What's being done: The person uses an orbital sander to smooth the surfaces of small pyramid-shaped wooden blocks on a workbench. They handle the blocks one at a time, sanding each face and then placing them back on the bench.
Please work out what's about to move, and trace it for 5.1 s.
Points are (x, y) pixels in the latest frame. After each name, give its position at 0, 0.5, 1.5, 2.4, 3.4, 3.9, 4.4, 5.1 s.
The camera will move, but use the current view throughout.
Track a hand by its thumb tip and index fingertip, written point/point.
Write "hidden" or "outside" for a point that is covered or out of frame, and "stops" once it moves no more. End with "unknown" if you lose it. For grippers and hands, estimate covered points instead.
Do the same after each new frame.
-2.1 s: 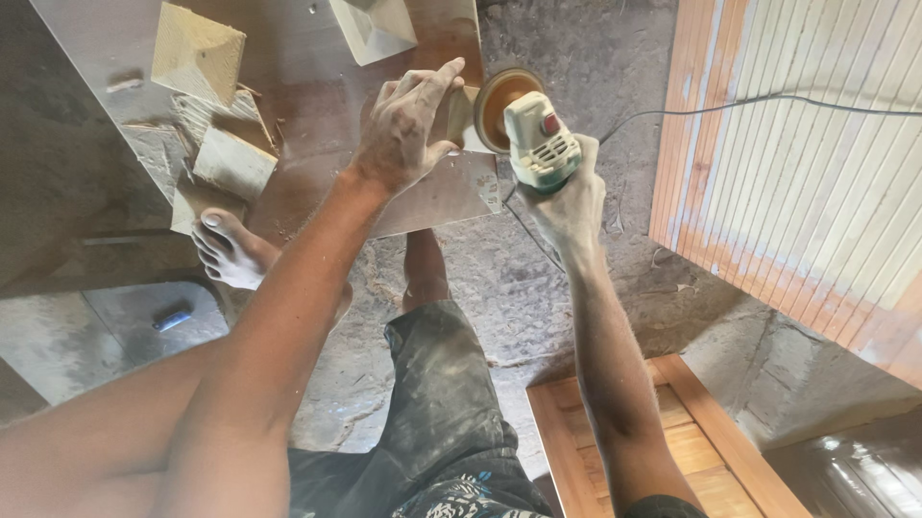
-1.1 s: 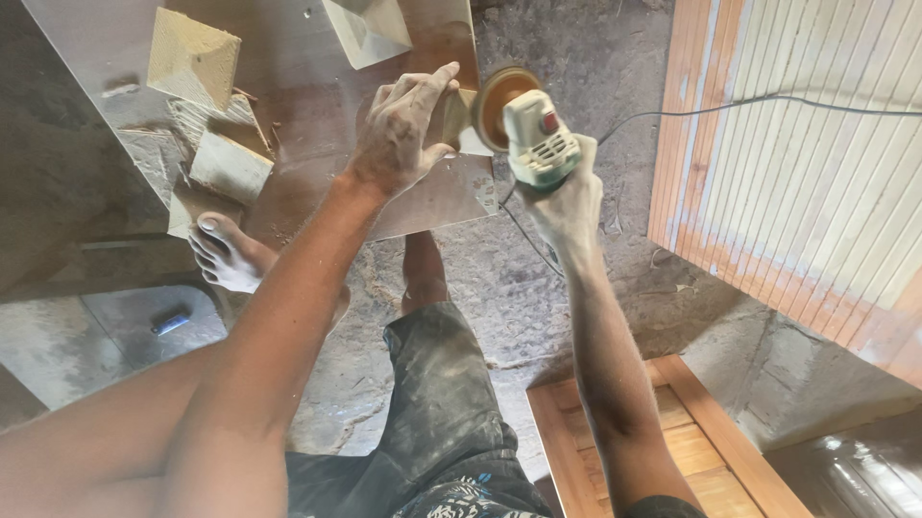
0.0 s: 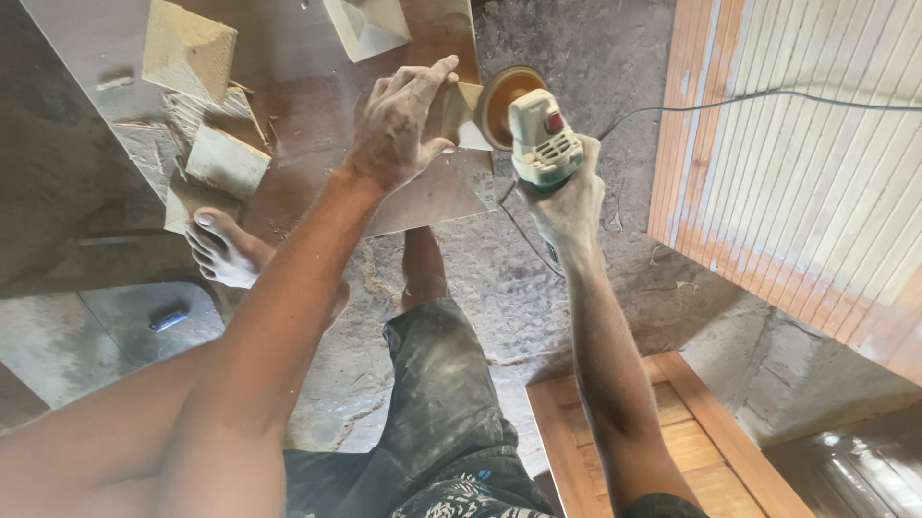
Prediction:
green and cream electric disc sander: (542, 138) (537, 136) (546, 140) (587, 153) (530, 142) (548, 130) (532, 139) (531, 141)
small wooden pyramid block: (464, 115) (462, 113) (466, 116) (440, 76) (453, 114) (459, 117) (452, 115) (452, 118)
left hand: (456, 152)/(452, 56) (458, 151)/(453, 52) (454, 153)/(453, 55) (451, 128)/(400, 43) (446, 151)/(446, 58) (448, 151)/(446, 71) stops
right hand: (519, 174)/(568, 141) (519, 172)/(563, 138) (520, 167)/(570, 143) (557, 177)/(604, 155) (518, 172)/(558, 137) (522, 164)/(567, 135) (515, 171)/(557, 138) (514, 169)/(556, 137)

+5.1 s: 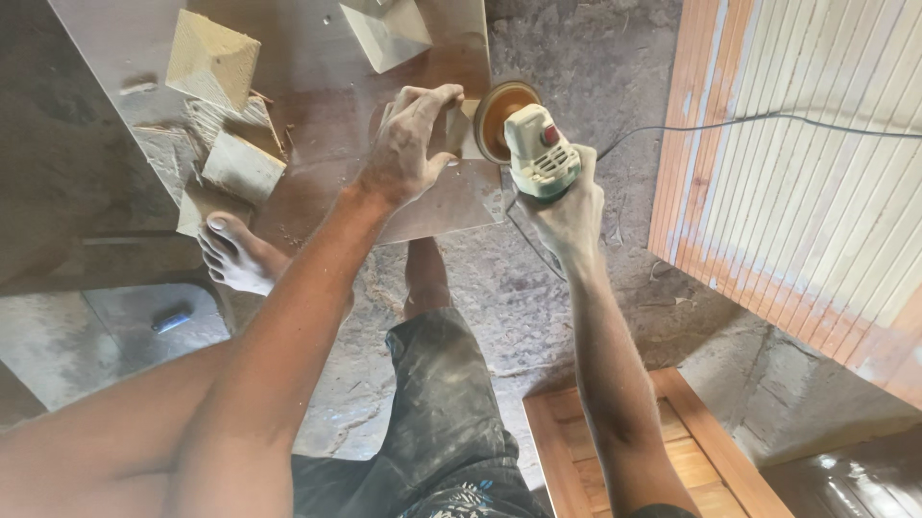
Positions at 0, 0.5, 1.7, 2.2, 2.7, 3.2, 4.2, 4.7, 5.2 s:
green and cream electric disc sander: (540, 152) (550, 153) (543, 144) (536, 146) (564, 140) (552, 139) (539, 139) (550, 135) (563, 131)
right hand: (523, 180)/(565, 148) (523, 178)/(569, 148) (523, 173)/(568, 147) (516, 178)/(560, 148) (534, 167)/(580, 143) (529, 171)/(572, 143) (520, 171)/(564, 143) (525, 166)/(570, 139) (540, 162)/(580, 139)

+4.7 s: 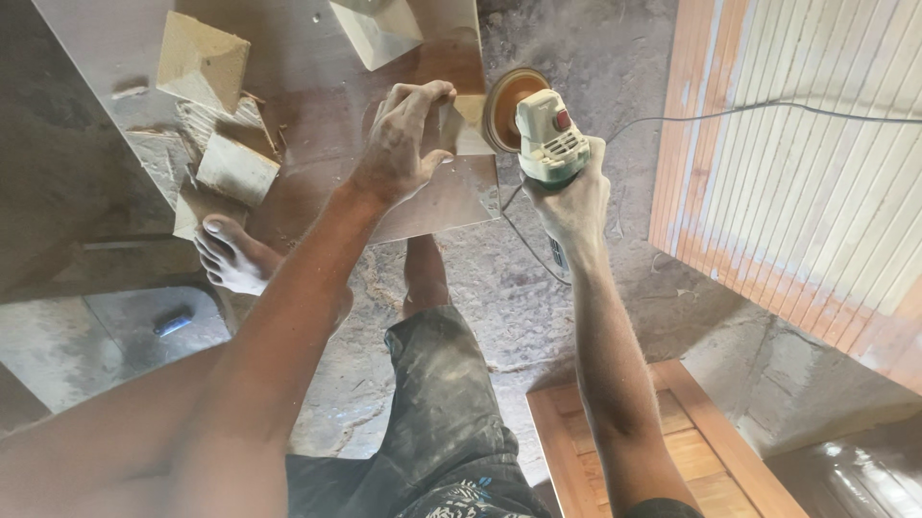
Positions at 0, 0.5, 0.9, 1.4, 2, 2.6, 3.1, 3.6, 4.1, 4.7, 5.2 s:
green and cream electric disc sander: (547, 138) (560, 133) (540, 146) (546, 141) (559, 124) (542, 134) (594, 150) (552, 154) (536, 136) (548, 136) (540, 136)
left hand: (454, 160)/(450, 86) (454, 157)/(449, 82) (456, 161)/(448, 83) (457, 159)/(450, 81) (460, 157)/(449, 81) (457, 154)/(452, 79) (452, 138)/(428, 65) (456, 160)/(446, 60) (456, 157)/(445, 62) (455, 158)/(447, 64) (458, 153)/(452, 66)
right hand: (524, 169)/(568, 141) (538, 165)/(578, 140) (527, 173)/(565, 141) (527, 163)/(567, 139) (531, 158)/(573, 132) (520, 167)/(563, 135) (565, 174)/(606, 156) (530, 183)/(571, 152) (522, 163)/(562, 131) stops

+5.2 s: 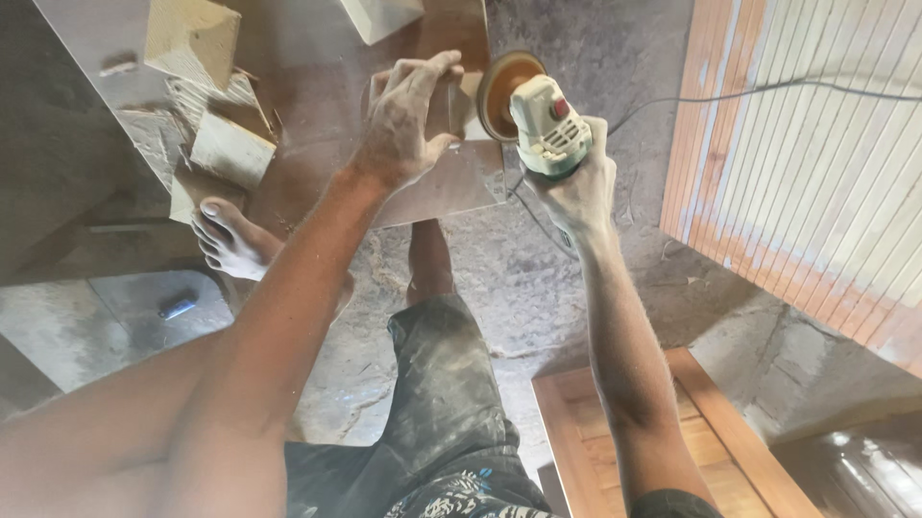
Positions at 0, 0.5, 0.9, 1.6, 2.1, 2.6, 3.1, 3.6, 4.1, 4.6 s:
green and cream electric disc sander: (547, 128) (561, 121) (545, 136) (584, 138) (626, 201) (618, 201) (617, 195) (579, 118) (577, 136) (576, 114)
small wooden pyramid block: (467, 107) (473, 108) (466, 113) (471, 115) outside stops
small wooden pyramid block: (192, 39) (192, 39) (192, 39) (192, 39) (192, 39) (249, 89) (463, 127) (492, 61) (504, 62) (500, 67)
left hand: (461, 144)/(456, 54) (460, 152)/(454, 60) (460, 149)/(448, 53) (459, 156)/(441, 62) (403, 96)/(306, 22) (319, 90)/(272, 45) (487, 164)/(478, 92) (497, 132)/(497, 64) (501, 130)/(503, 75) (500, 132)/(502, 76)
right hand: (528, 160)/(569, 129) (534, 155)/(578, 127) (529, 163)/(570, 130) (556, 164)/(600, 135) (603, 211)/(628, 184) (603, 209)/(612, 189) (598, 208)/(633, 170) (556, 136)/(561, 105) (551, 151)/(564, 98) (549, 130)/(571, 78)

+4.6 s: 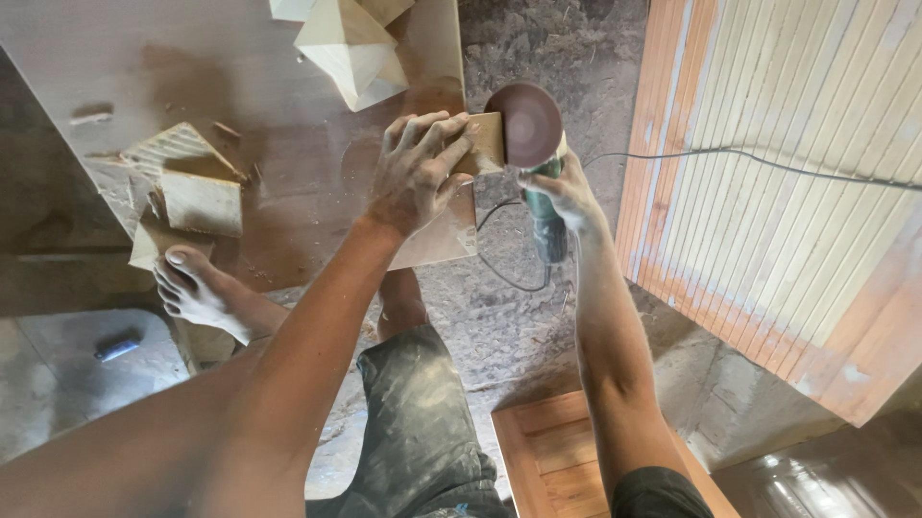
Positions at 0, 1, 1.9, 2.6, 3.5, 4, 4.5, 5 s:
green and cream electric disc sander: (537, 168) (547, 167) (551, 161) (552, 196) (557, 222) (548, 182) (535, 178) (539, 199)
small wooden pyramid block: (477, 144) (453, 160) (428, 165) (439, 160) (441, 159) (457, 166) stops
left hand: (469, 186)/(472, 137) (466, 186)/(473, 132) (469, 166)/(471, 129) (477, 182)/(477, 137) (452, 155)/(474, 150) (464, 180)/(471, 133) (467, 190)/(474, 138) (467, 191)/(474, 139)
right hand: (513, 183)/(531, 134) (526, 186)/(561, 131) (535, 191)/(571, 149) (533, 220)/(569, 174) (537, 242)/(575, 204) (526, 204)/(535, 165) (513, 199)/(519, 166) (519, 221)/(530, 180)

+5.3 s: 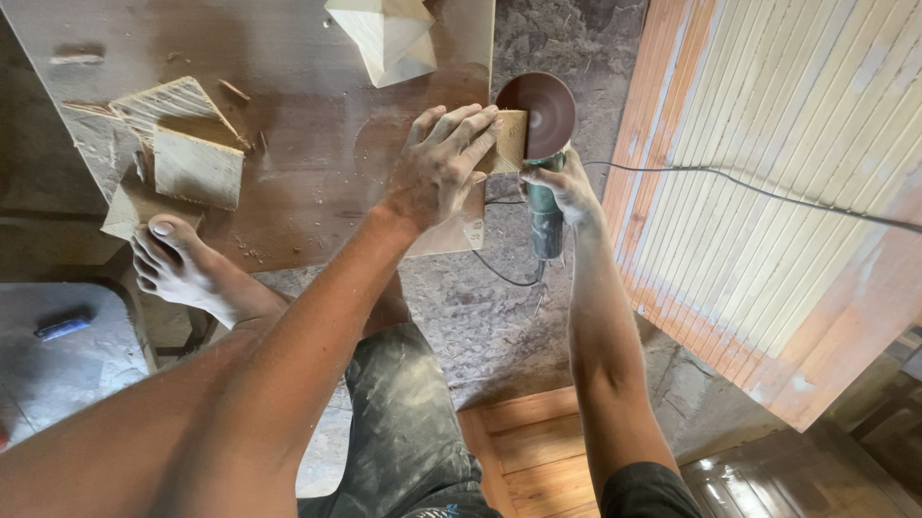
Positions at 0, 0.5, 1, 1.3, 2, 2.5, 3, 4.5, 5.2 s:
green and cream electric disc sander: (540, 160) (546, 218) (559, 170) (553, 190) (561, 169) (554, 241) (532, 192) (537, 161) (543, 178)
small wooden pyramid block: (501, 141) (501, 142) (504, 147) (501, 147) (500, 149) (495, 161) (475, 144) stops
left hand: (481, 178)/(500, 126) (480, 181)/(499, 128) (484, 173)/(503, 127) (486, 180)/(499, 126) (488, 176)/(506, 129) (464, 161)/(495, 137) (464, 177)/(469, 118) (468, 180)/(479, 124) (470, 180)/(476, 132)
right hand: (521, 178)/(527, 142) (524, 234)/(537, 192) (540, 188)/(580, 156) (531, 204)/(571, 171) (542, 188)/(581, 152) (536, 252)/(578, 198) (513, 209)/(531, 177) (515, 180)/(537, 133) (518, 199)/(556, 151)

